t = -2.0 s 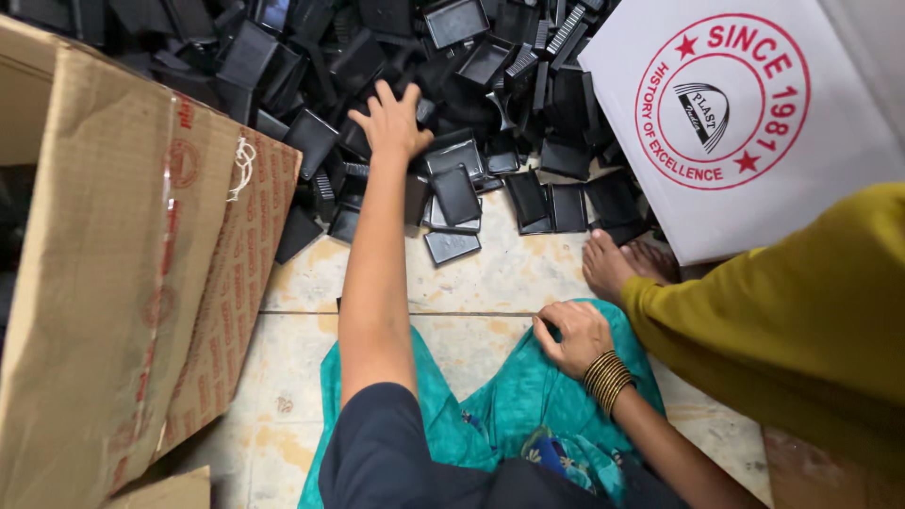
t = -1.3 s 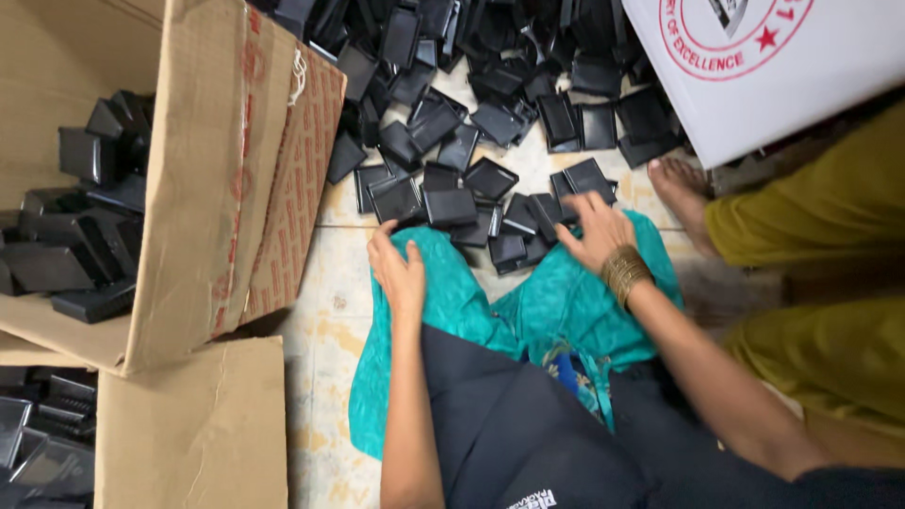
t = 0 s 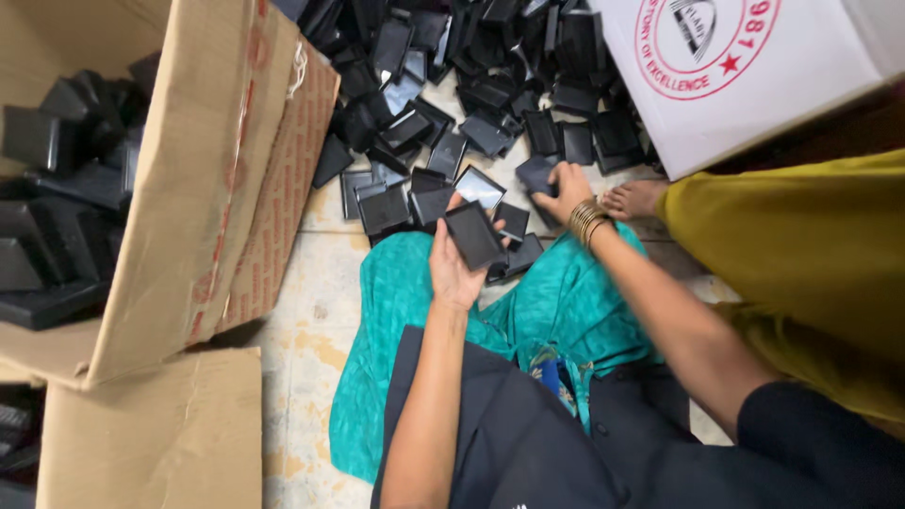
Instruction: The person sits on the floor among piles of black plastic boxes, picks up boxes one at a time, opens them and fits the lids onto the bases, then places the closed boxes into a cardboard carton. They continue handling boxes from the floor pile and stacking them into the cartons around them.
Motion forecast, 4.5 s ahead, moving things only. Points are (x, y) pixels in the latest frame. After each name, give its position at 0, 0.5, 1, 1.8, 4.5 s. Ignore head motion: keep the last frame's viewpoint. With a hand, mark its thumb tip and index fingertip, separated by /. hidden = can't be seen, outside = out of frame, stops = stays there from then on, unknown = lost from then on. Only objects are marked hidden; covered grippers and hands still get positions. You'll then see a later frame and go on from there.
black plastic box base: (475, 235) (474, 233) (471, 244) (491, 278) hidden
black plastic box lid: (537, 174) (480, 232) (481, 241) (492, 267) hidden
left hand: (437, 220)/(457, 194) (475, 185)/(469, 168) (444, 227)/(455, 202) (492, 251)/(475, 264) (455, 217)/(484, 221)
right hand: (526, 192)/(548, 169) (487, 259)/(484, 219) (478, 279)/(487, 222) (509, 291)/(502, 277) (479, 278)/(479, 225)

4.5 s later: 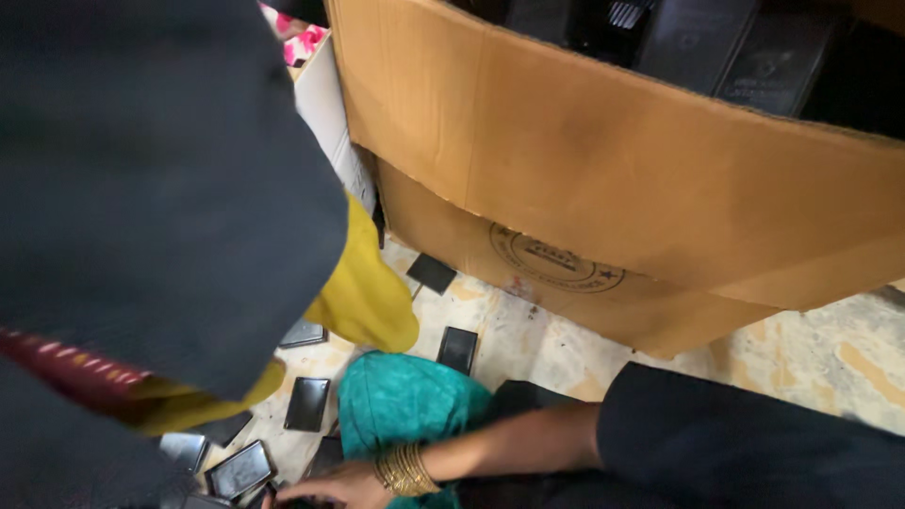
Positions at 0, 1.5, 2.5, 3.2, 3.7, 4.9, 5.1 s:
black plastic box lid: (307, 403) (307, 403) (303, 408) (362, 376) (341, 410) (296, 491) (298, 497)
black plastic box base: hidden outside outside outside (181, 496) outside outside
right hand: outside/(273, 494) (482, 353)/(449, 333) (333, 415)/(317, 408) (349, 351)/(333, 345) (362, 417)/(354, 391) (322, 508)/(284, 461) outside/(278, 470)

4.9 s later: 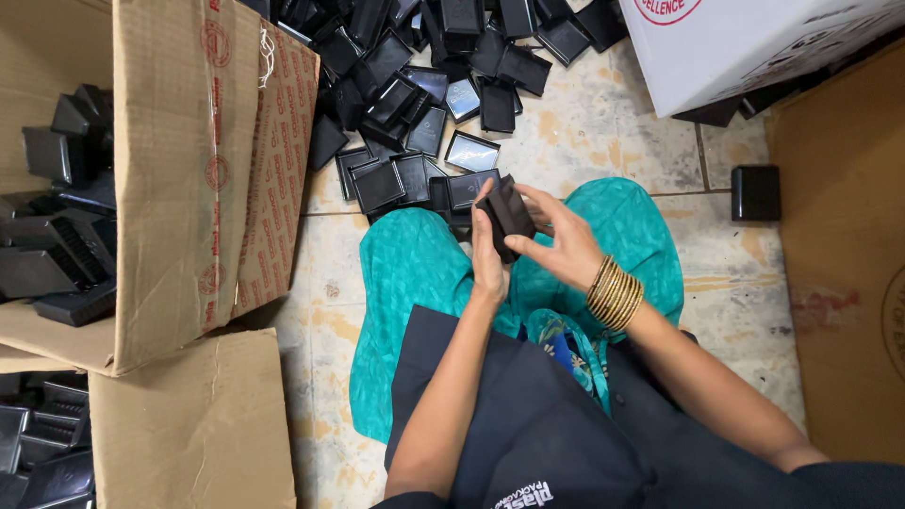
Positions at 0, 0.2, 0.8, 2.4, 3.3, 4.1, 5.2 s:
closed black plastic box: (755, 192) (755, 192) (755, 192) (733, 191) (499, 230) (484, 184) (220, 316)
black plastic box lid: (512, 213) (509, 218) (504, 226) hidden (264, 353) hidden hidden
black plastic box base: (498, 221) (499, 221) (501, 227) hidden (264, 353) hidden hidden
left hand: (475, 210)/(488, 180) (475, 212)/(489, 183) (455, 215)/(482, 193) (233, 335)/(234, 303) (236, 376)/(236, 380) (444, 160)/(409, 151) (226, 330)/(213, 336)
right hand: (512, 242)/(520, 186) (503, 252)/(515, 187) (519, 249)/(525, 203) (709, 205)/(737, 188) (507, 242)/(497, 212) (490, 209)/(501, 180) (495, 213)/(496, 189)

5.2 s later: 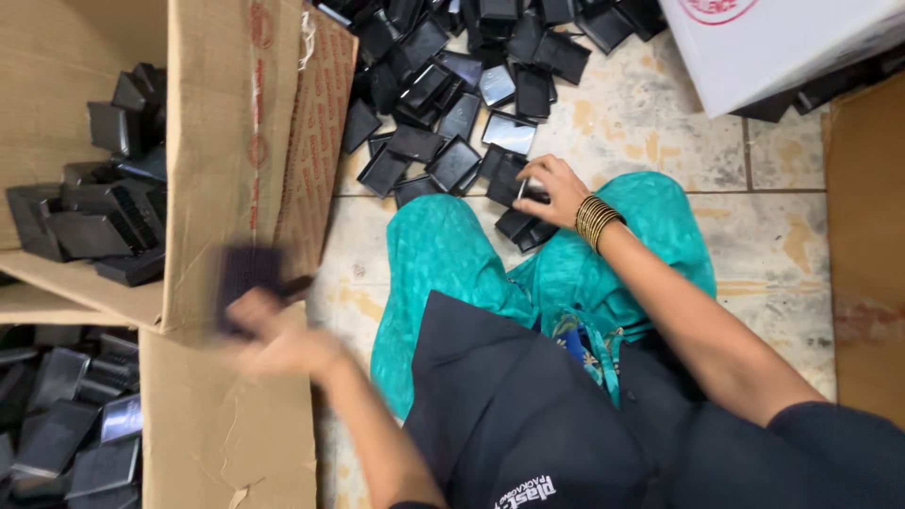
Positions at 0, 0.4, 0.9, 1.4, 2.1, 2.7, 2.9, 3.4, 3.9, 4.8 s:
black plastic box lid: (511, 180) (505, 169) (602, 196) (645, 227) (644, 201) (590, 215) (567, 217) (545, 228) (549, 251) hidden
black plastic box base: hidden hidden hidden (489, 206) (543, 225) (573, 240) (560, 255) (537, 231) (549, 253) hidden
left hand: (257, 301)/(244, 306) (296, 304)/(279, 288) (416, 156)/(414, 143) (456, 188)/(478, 182) (554, 221)/(552, 209) (549, 214)/(580, 215) (534, 210)/(566, 206) (505, 212)/(518, 183) (501, 211)/(521, 221) outside/(72, 460)
right hand: (520, 202)/(522, 178) (521, 193)/(522, 187) (625, 218)/(622, 216) (621, 255)/(643, 237) (623, 237)/(659, 214) (595, 247)/(616, 227) (562, 249)/(590, 223) (541, 266)/(555, 209) (557, 272)/(560, 241) (569, 214)/(565, 204)

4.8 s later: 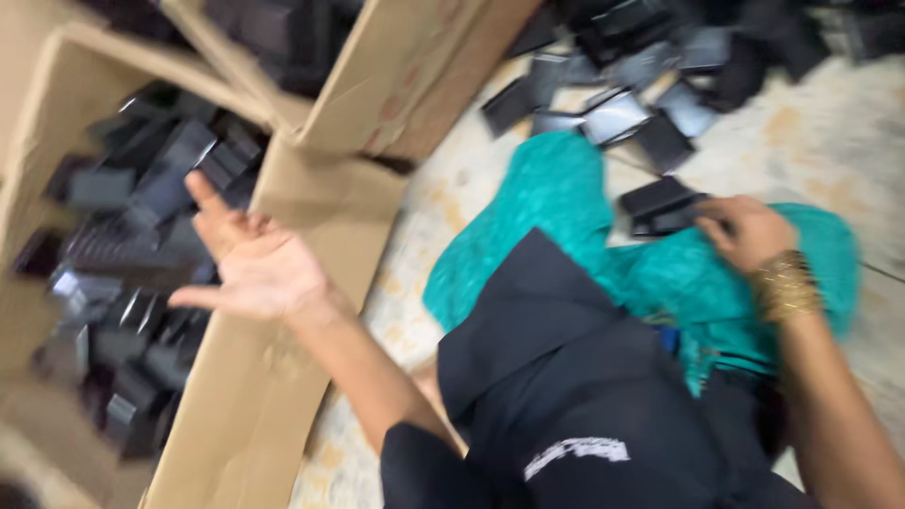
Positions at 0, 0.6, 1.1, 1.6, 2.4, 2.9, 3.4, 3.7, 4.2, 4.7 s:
black plastic box lid: hidden hidden hidden (790, 72) (790, 72) (790, 72) (784, 107) (792, 115) (782, 131) (717, 170)
black plastic box base: hidden hidden hidden hidden hidden hidden hidden (640, 118) (635, 137) (702, 171)
black plastic box half: hidden hidden hidden (679, 94) (668, 150) (657, 170) (656, 153) (688, 155) (688, 155) hidden
left hand: (165, 296)/(198, 212) outside outside (667, 112)/(695, 86) (679, 177)/(649, 115) (624, 170)/(634, 127) (626, 179)/(622, 145) (633, 134)/(634, 121) (605, 138)/(623, 101) (700, 113)/(756, 126)
right hand: (702, 222)/(702, 210) (751, 192)/(754, 192) (756, 193)/(756, 192) (757, 181)/(757, 188) (767, 255)/(781, 245) (697, 206)/(709, 171) (741, 146)/(770, 114) (784, 109)/(800, 104) (732, 150)/(790, 108) (707, 195)/(738, 151)

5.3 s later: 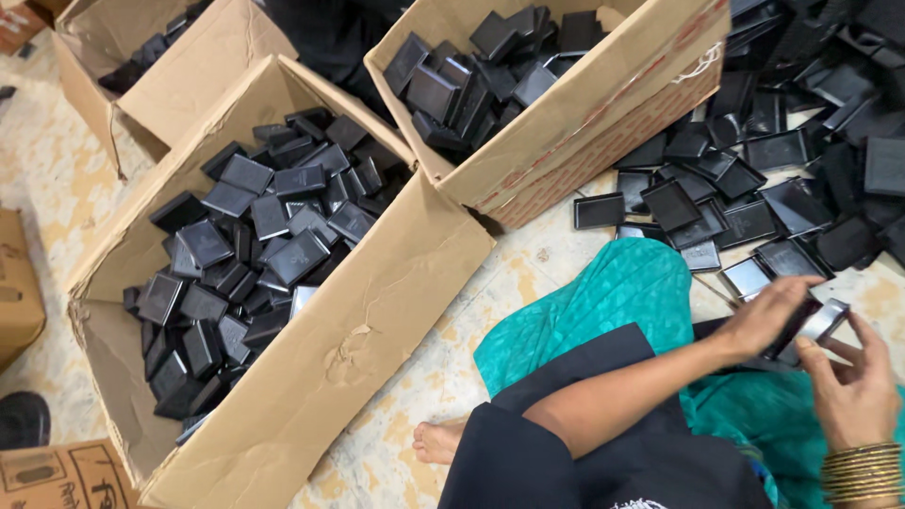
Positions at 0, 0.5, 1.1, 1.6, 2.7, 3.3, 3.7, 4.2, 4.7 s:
black plastic box lid: (820, 325) (801, 327) (778, 350) (510, 201) hidden hidden hidden hidden hidden
black plastic box base: (795, 328) (791, 327) (774, 351) (509, 199) hidden hidden hidden hidden hidden
black plastic box base: hidden hidden hidden hidden (768, 320) (754, 338) (715, 294) (709, 295) (741, 297)
black plastic box lid: hidden hidden hidden hidden hidden (801, 215) (801, 215) (784, 210) (758, 294)
left hand: (811, 272)/(831, 272) (814, 280)/(830, 274) (803, 267)/(775, 308) (474, 214)/(487, 202) (785, 280)/(747, 259) (776, 313)/(782, 300) (691, 250)/(737, 261) (693, 248)/(718, 261) (754, 278)/(756, 268)
right hand: (801, 347)/(849, 329) (788, 349)/(827, 323) (776, 366)/(801, 359) (833, 343)/(824, 335) (770, 303)/(775, 299) (741, 336)/(724, 358) (754, 313)/(732, 322) (774, 223)/(790, 206) (781, 312)/(795, 294)

